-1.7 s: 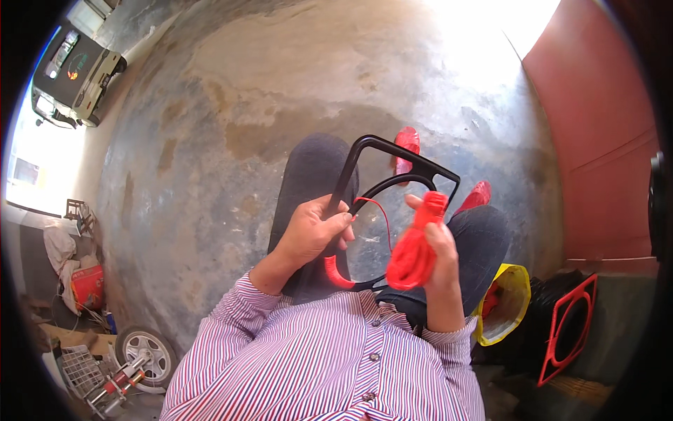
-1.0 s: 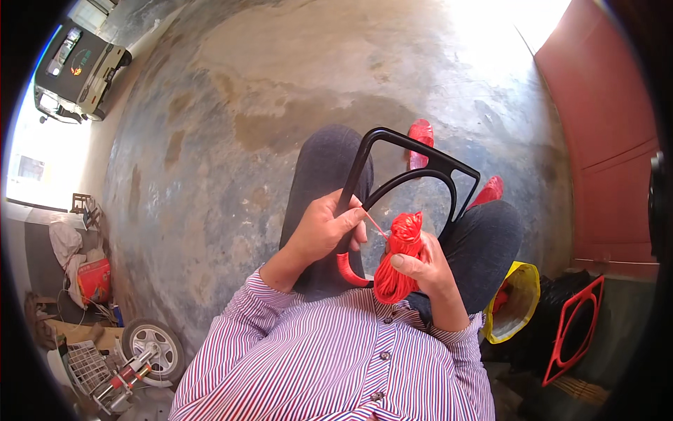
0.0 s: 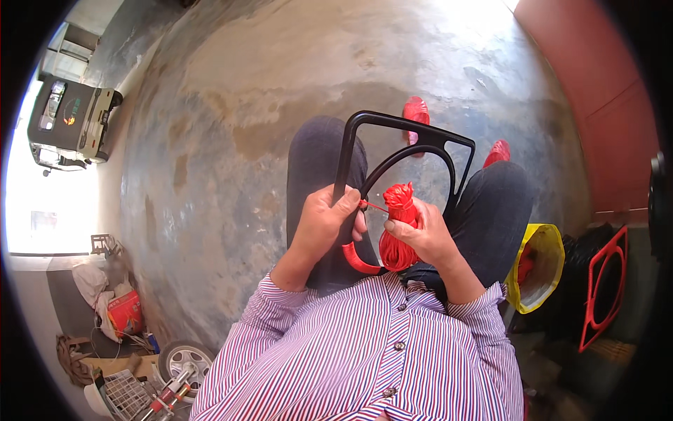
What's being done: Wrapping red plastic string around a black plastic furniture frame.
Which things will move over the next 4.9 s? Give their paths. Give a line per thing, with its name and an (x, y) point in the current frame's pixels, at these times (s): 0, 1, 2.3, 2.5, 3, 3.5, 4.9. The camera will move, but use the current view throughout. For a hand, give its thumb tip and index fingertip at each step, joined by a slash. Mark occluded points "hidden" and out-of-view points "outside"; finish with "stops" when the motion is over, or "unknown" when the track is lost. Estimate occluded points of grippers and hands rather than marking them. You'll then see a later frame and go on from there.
black plastic furniture frame: (400, 194) (414, 199) (384, 189) (367, 190) (383, 190) (400, 202) (390, 194)
bundle of red plastic string: (399, 227) (397, 173) (501, 283) (488, 288) (438, 225) (415, 204) (447, 194)
left hand: (357, 191)/(361, 204) (379, 214)/(386, 191) (342, 195)/(349, 194) (328, 191)/(335, 194) (337, 195)/(342, 205) (363, 209)/(365, 205) (353, 205)/(351, 199)
right hand: (388, 224)/(390, 215) (410, 185)/(405, 151) (550, 261)/(489, 270) (529, 262)/(475, 273) (436, 208)/(438, 202) (406, 191)/(417, 187) (483, 211)/(471, 144)

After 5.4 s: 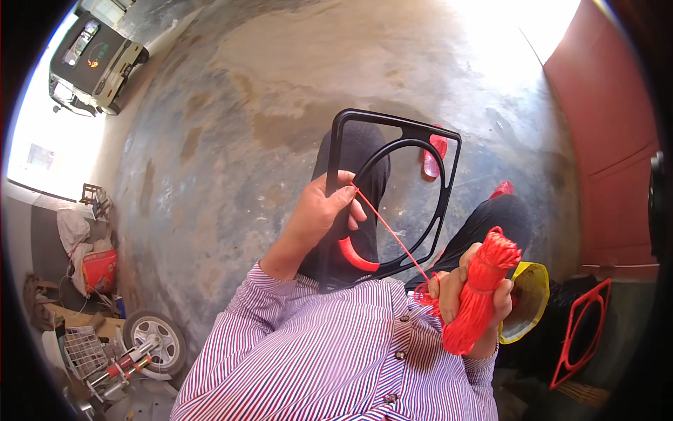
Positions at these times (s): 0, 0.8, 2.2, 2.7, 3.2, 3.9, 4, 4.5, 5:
black plastic furniture frame: (390, 196) (408, 200) (422, 206) (418, 203) (385, 197) (391, 197) (391, 197) (409, 203) (419, 205)
bundle of red plastic string: (480, 292) (427, 227) (419, 178) (463, 186) (456, 273) (438, 247) (437, 245) (417, 216) (392, 173)
left hand: (352, 187)/(356, 189) (368, 198)/(369, 203) (392, 216)/(399, 202) (385, 207)/(382, 203) (347, 185)/(350, 186) (342, 180)/(345, 192) (343, 181)/(345, 192) (368, 201)/(371, 204) (381, 211)/(388, 192)
right hand: (518, 285)/(467, 271) (423, 218)/(435, 210) (406, 201)/(427, 170) (513, 187)/(480, 160) (486, 258)/(442, 245) (447, 227)/(437, 209) (445, 226)/(438, 209) (414, 195)/(418, 194) (414, 190)/(406, 169)

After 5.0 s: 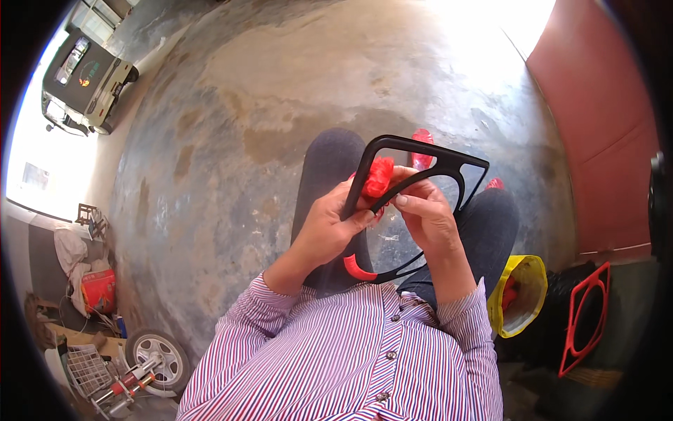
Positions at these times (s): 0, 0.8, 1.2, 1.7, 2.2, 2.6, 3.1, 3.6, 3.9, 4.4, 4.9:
black plastic furniture frame: (406, 206) (396, 206) (389, 199) (393, 204) (397, 208) (408, 211) (409, 211) (390, 202) (386, 203) (399, 206) (411, 214)
bundle of red plastic string: (377, 178) (428, 182) (434, 262) (426, 239) (411, 221) (390, 189) (384, 182) (452, 228) (407, 263) (425, 229) (389, 178)
left hand: (370, 215)/(375, 196) (368, 210)/(365, 209) (352, 199)/(356, 199) (348, 195)/(353, 206) (359, 209)/(362, 214) (375, 221)/(377, 213) (378, 220)/(389, 200) (355, 202)/(354, 202) (355, 198)/(356, 200) (360, 206)/(363, 206) (381, 222)/(384, 216)
right hand: (399, 192)/(391, 173) (467, 181)/(457, 157) (473, 235)/(420, 239) (440, 212)/(423, 204) (411, 196)/(408, 193) (401, 189)/(396, 173) (387, 207)/(402, 173) (486, 215)/(449, 192) (425, 250)/(395, 226) (436, 203)/(419, 196) (410, 192)/(402, 171)

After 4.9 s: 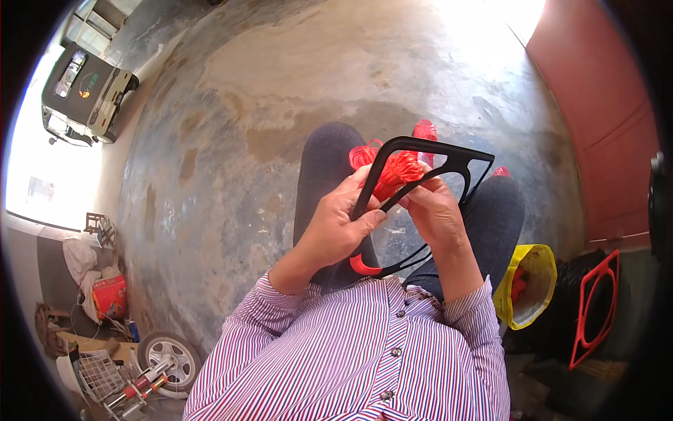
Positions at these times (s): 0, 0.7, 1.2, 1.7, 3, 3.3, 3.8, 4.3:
black plastic furniture frame: (412, 206) (407, 202) (405, 199) (397, 197) (406, 201) (406, 203) (413, 207) (403, 199)
bundle of red plastic string: (389, 171) (386, 171) (428, 188) (408, 246) (376, 170) (372, 167) (392, 176) (432, 177)
left hand: (382, 216)/(385, 209) (379, 212)/(388, 193) (372, 202)/(369, 196) (363, 194)/(365, 196) (375, 205)/(370, 165) (379, 209)/(369, 162) (389, 219)/(397, 199) (374, 207)/(373, 200)
right hand: (410, 183)/(402, 162) (391, 195)/(402, 165) (439, 197)/(456, 171) (425, 231)/(405, 215) (410, 186)/(404, 169) (397, 202)/(414, 187) (401, 201)/(408, 168) (482, 175)/(467, 142)

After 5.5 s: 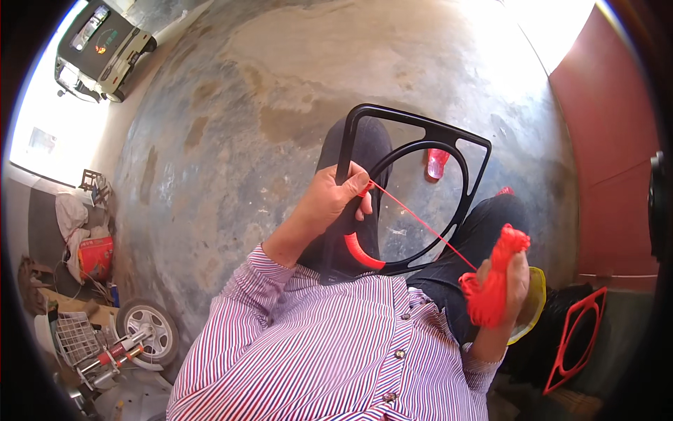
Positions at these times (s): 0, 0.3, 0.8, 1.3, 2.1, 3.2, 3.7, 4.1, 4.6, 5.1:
black plastic furniture frame: (406, 189) (417, 194) (420, 203) (426, 205) (433, 207) (401, 192) (427, 208) (425, 205) (427, 206) (402, 192)
bundle of red plastic string: (496, 276) (462, 237) (447, 227) (442, 212) (418, 173) (456, 252) (421, 192) (410, 172) (427, 176) (489, 261)
left hand: (367, 176)/(367, 184) (380, 182)/(379, 194) (382, 174)/(382, 194) (396, 195)/(395, 193) (406, 208)/(416, 193) (360, 173)/(363, 181) (397, 208)/(396, 203) (394, 204)/(400, 195) (404, 207)/(408, 196) (371, 179)/(370, 178)
right hand: (517, 254)/(504, 239) (460, 217)/(466, 219) (443, 207)/(456, 210) (441, 191)/(441, 189) (417, 194)/(436, 164) (461, 231)/(450, 221) (422, 184)/(423, 172) (440, 183)/(437, 167) (418, 190)/(444, 159) (530, 244)/(480, 229)

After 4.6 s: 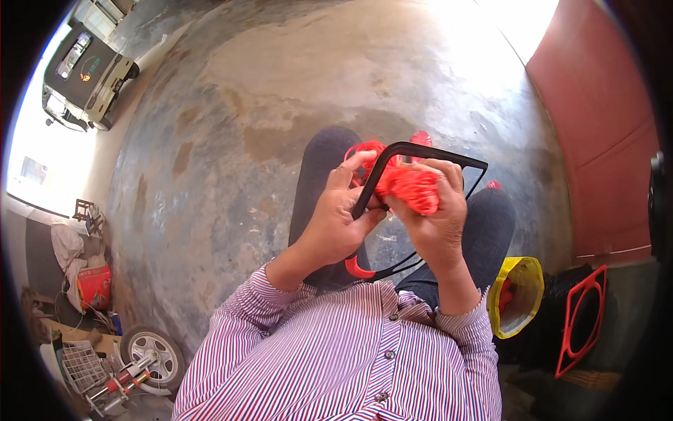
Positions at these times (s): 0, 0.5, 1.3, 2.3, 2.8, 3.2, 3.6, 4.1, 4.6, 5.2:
black plastic furniture frame: (406, 210) (382, 200) (393, 203) (406, 209) (392, 203) (386, 200) (398, 206) (407, 210) (398, 206) (394, 204)
bundle of red plastic string: (402, 181) (470, 256) (420, 216) (406, 178) (483, 220) (428, 253) (417, 211) (393, 186) (376, 174) (458, 225)
left hand: (383, 214)/(386, 202) (349, 190)/(349, 190) (357, 196)/(358, 195) (381, 212)/(383, 204) (363, 199)/(360, 197) (353, 188)/(354, 191) (364, 200)/(364, 201) (375, 209)/(378, 204) (374, 205)/(378, 189) (364, 194)/(364, 182)
right hand: (394, 196)/(416, 163) (511, 235)/(458, 227) (418, 193)/(409, 190) (399, 197)/(417, 167) (527, 208)/(482, 180) (438, 239)/(423, 209) (418, 190)/(412, 181) (401, 188)/(394, 174) (396, 201)/(412, 168) (490, 222)/(452, 193)

